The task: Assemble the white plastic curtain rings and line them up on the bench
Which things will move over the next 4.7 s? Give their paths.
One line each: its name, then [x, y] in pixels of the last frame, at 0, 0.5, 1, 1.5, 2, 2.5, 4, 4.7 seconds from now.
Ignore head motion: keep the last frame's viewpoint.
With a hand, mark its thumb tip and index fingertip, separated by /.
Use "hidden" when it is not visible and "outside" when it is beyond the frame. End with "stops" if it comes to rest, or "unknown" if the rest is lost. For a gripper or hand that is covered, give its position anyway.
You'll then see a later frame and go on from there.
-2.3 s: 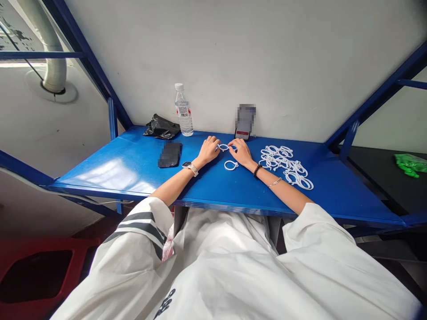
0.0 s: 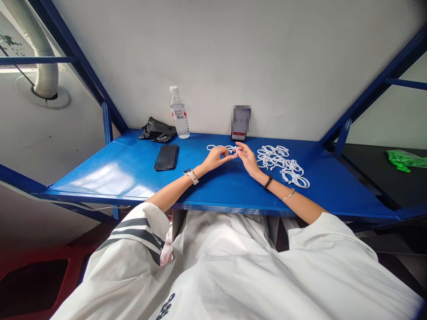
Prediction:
right hand: [236, 149]/[233, 144] [234, 150]/[232, 152] [234, 150]/[232, 150] [233, 151]/[232, 152] [234, 151]/[233, 153] [233, 151]/[232, 153] [233, 154]/[234, 157] [232, 156]/[232, 162]

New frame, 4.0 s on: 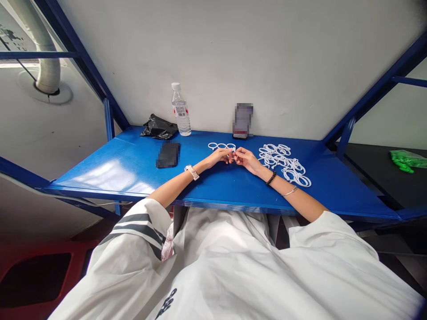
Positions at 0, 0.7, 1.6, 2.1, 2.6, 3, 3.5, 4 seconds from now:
left hand: [236, 148]/[230, 159] [234, 152]/[233, 162] [233, 161]/[230, 169] [234, 164]/[227, 170] [234, 165]/[225, 168] [233, 165]/[226, 166] [234, 162]/[231, 158] [235, 156]/[230, 150]
right hand: [235, 152]/[235, 155] [233, 154]/[233, 160] [232, 160]/[232, 165] [230, 164]/[231, 167] [231, 164]/[231, 168] [230, 164]/[233, 168] [231, 160]/[233, 158] [233, 156]/[232, 150]

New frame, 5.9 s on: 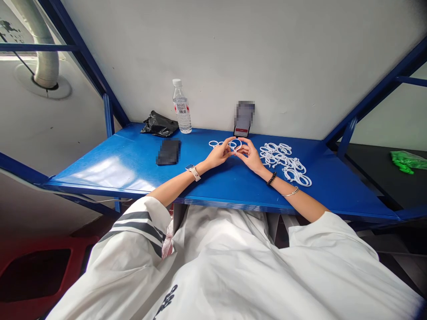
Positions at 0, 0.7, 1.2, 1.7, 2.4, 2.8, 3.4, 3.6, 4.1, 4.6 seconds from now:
right hand: [234, 153]/[237, 139] [235, 152]/[237, 138] [235, 150]/[233, 146] [236, 151]/[234, 148] [235, 151]/[235, 149] [234, 151]/[236, 147] [235, 149]/[238, 145] [235, 149]/[239, 144] [238, 147]/[239, 145] [242, 143]/[241, 144]

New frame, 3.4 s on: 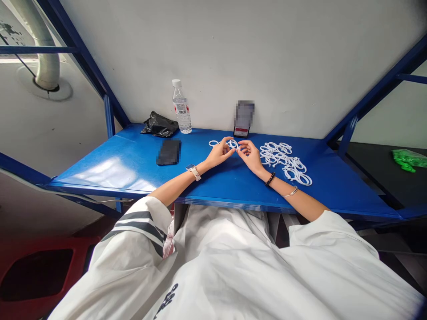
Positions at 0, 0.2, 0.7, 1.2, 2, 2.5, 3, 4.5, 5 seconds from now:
left hand: [236, 150]/[234, 139] [237, 151]/[234, 140] [237, 151]/[233, 141] [236, 149]/[233, 143] [239, 156]/[237, 145] [239, 154]/[235, 145] [239, 152]/[229, 145] [239, 155]/[231, 149] [238, 156]/[233, 150]
right hand: [235, 149]/[238, 144] [235, 149]/[239, 144] [238, 147]/[239, 145] [242, 143]/[241, 143] [240, 144]/[238, 143] [239, 145]/[237, 141] [235, 150]/[232, 151] [234, 151]/[232, 151] [233, 154]/[230, 152]

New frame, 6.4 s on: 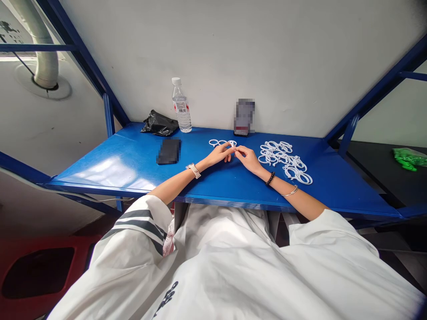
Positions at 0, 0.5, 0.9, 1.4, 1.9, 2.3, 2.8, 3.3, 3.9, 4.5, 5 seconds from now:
left hand: [237, 147]/[234, 150] [237, 147]/[234, 151] [237, 146]/[234, 150] [237, 147]/[235, 150] [237, 147]/[234, 150] [237, 146]/[233, 151] [238, 147]/[234, 151] [235, 142]/[230, 146] [233, 143]/[225, 146] [235, 152]/[229, 153] [237, 146]/[233, 151]
right hand: [234, 150]/[230, 154] [233, 153]/[232, 158] [232, 151]/[231, 159] [233, 150]/[232, 159] [233, 151]/[232, 159] [233, 151]/[231, 159] [232, 151]/[232, 160] [230, 152]/[229, 157] [233, 148]/[234, 144] [239, 143]/[236, 141] [242, 142]/[238, 139]

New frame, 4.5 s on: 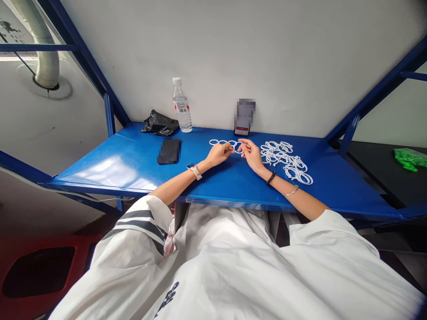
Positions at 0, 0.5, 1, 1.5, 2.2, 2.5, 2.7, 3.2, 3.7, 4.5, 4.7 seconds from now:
left hand: [235, 152]/[230, 153] [237, 146]/[234, 151] [240, 150]/[238, 158] [238, 149]/[235, 154] stops

